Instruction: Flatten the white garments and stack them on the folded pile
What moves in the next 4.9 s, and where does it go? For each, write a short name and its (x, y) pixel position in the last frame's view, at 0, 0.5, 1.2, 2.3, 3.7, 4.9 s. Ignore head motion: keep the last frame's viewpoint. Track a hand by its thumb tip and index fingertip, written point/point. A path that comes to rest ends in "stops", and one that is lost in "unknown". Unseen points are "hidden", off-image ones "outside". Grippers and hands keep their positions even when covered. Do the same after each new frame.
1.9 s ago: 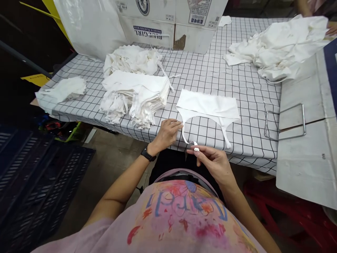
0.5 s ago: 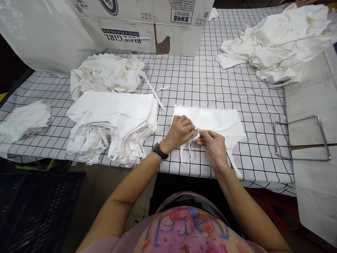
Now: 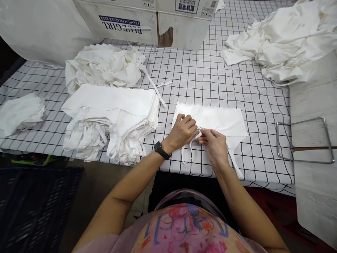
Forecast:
left hand: (197, 128)/(193, 132) (197, 128)/(193, 133) (197, 127)/(192, 134) (194, 127)/(192, 134) (200, 126)/(201, 113) (179, 108)/(182, 103)
right hand: (200, 128)/(201, 133) (200, 128)/(201, 133) (199, 128)/(201, 134) (197, 130)/(203, 139) (223, 115)/(224, 105) (244, 108)/(250, 99)

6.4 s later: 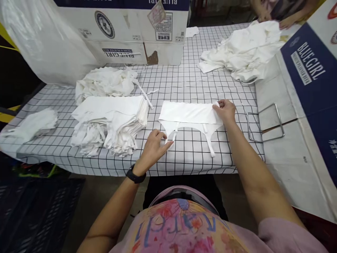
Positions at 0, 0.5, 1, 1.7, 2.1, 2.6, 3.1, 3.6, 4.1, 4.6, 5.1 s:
white camisole top with straps: (190, 116) (193, 116) (193, 113) (205, 92) hidden hidden (51, 123) (93, 109) (99, 107) (87, 108) (82, 109)
left hand: (172, 140)/(168, 139) (169, 106)/(170, 97) (165, 103)/(167, 102) (142, 77)/(139, 64) (101, 45)/(93, 21) outside (52, 108)/(54, 100) (86, 102)/(89, 96) (87, 102)/(91, 98) (86, 99)/(90, 97) (98, 111)/(104, 104)
right hand: (214, 106)/(218, 104) (215, 106)/(218, 103) (219, 103)/(222, 104) (260, 69)/(269, 68) (296, 16)/(325, 8) (165, 179)/(173, 159) (119, 106)/(129, 107) (134, 97)/(139, 100) (138, 95)/(141, 96) (126, 103)/(127, 102) (126, 118)/(126, 110)

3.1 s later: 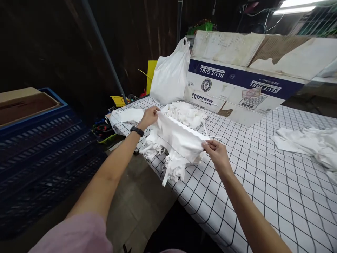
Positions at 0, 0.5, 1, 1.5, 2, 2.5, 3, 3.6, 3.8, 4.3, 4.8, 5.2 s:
white camisole top with straps: hidden hidden hidden hidden hidden (188, 123) (205, 117) (264, 123) (303, 159) (331, 204) (283, 211) (289, 205)
left hand: (156, 116)/(160, 113) (167, 118)/(171, 116) (167, 118)/(170, 117) (167, 117)/(170, 116) (175, 130)/(177, 126) (183, 123)/(185, 124) (202, 115)/(204, 117) (286, 104)/(292, 104) (328, 125)/outside outside (334, 176)/outside (315, 185)/(328, 182)
right hand: (201, 141)/(203, 143) (206, 136)/(207, 139) (208, 135)/(208, 136) (200, 138)/(197, 135) (191, 147)/(191, 139) (192, 122)/(190, 128) (211, 116)/(206, 119) (312, 110)/(308, 107) outside outside (327, 190)/outside outside/(336, 171)

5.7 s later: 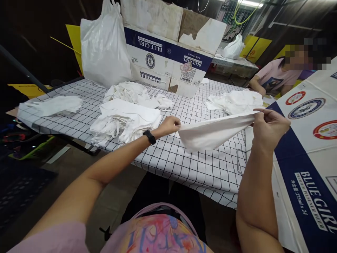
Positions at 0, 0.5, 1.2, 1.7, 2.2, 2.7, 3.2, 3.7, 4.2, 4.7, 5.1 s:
white camisole top with straps: (213, 132) (192, 149) (190, 155) (188, 154) (187, 156) (204, 150) (235, 147) (232, 154) (253, 168) (234, 163) (217, 148)
left hand: (179, 128)/(180, 129) (163, 147)/(167, 146) (159, 158)/(164, 157) (161, 156)/(169, 154) (180, 146)/(173, 135) (199, 163)/(197, 151) (182, 153)/(183, 146) (171, 149)/(172, 149) (187, 168)/(184, 168) (184, 158)/(182, 157) (178, 145)/(178, 146)
right hand: (257, 114)/(254, 107) (222, 161)/(220, 158) (220, 175)/(216, 171) (205, 163)/(204, 158) (176, 145)/(176, 144) (220, 120)/(222, 131) (289, 109)/(282, 123) (301, 118)/(294, 122) (329, 128)/(317, 138) (302, 123)/(290, 129) (263, 117)/(257, 122)

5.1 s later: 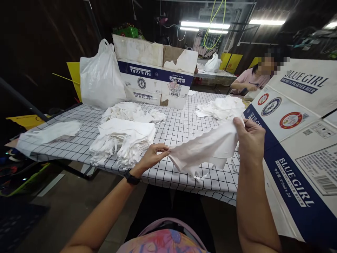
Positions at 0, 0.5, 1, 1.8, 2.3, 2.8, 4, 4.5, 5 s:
white camisole top with straps: (204, 149) (189, 144) (182, 157) (185, 152) (206, 162) (206, 196) (185, 146) stops
left hand: (172, 152)/(173, 153) (156, 133)/(156, 134) (151, 131)/(154, 132) (144, 131)/(147, 133) (125, 137)/(125, 134) (138, 155)/(136, 145) (163, 134)/(166, 130) (172, 144)/(173, 137) (190, 153)/(191, 144)
right hand: (233, 117)/(231, 122) (219, 135)/(220, 138) (211, 168)/(214, 169) (224, 153)/(221, 150) unknown

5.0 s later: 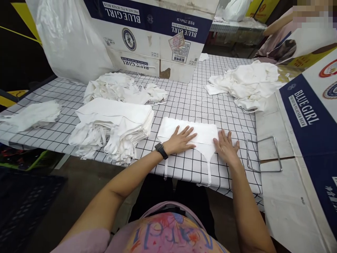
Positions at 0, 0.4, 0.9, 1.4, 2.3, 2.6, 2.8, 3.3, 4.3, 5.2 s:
white camisole top with straps: (189, 134) (187, 135) (188, 133) (188, 133) (188, 133) (190, 136) (190, 135) (190, 135) (193, 141) (193, 139)
left hand: (197, 145)/(199, 132) (209, 147)/(210, 134) (216, 142)/(219, 133) (218, 149)/(220, 139) (220, 171)/(223, 150) (220, 171)/(223, 150) (221, 172)/(225, 151) (221, 171)/(223, 150) (222, 173)/(225, 150) (211, 187)/(218, 186)
right hand: (214, 138)/(218, 130) (217, 141)/(222, 134) (215, 153)/(217, 144) (213, 187)/(211, 188) (210, 188)/(203, 191) (208, 211)/(203, 215) (214, 206)/(208, 207) (209, 184)/(207, 186) (218, 229)/(213, 216) (218, 193)/(214, 180)

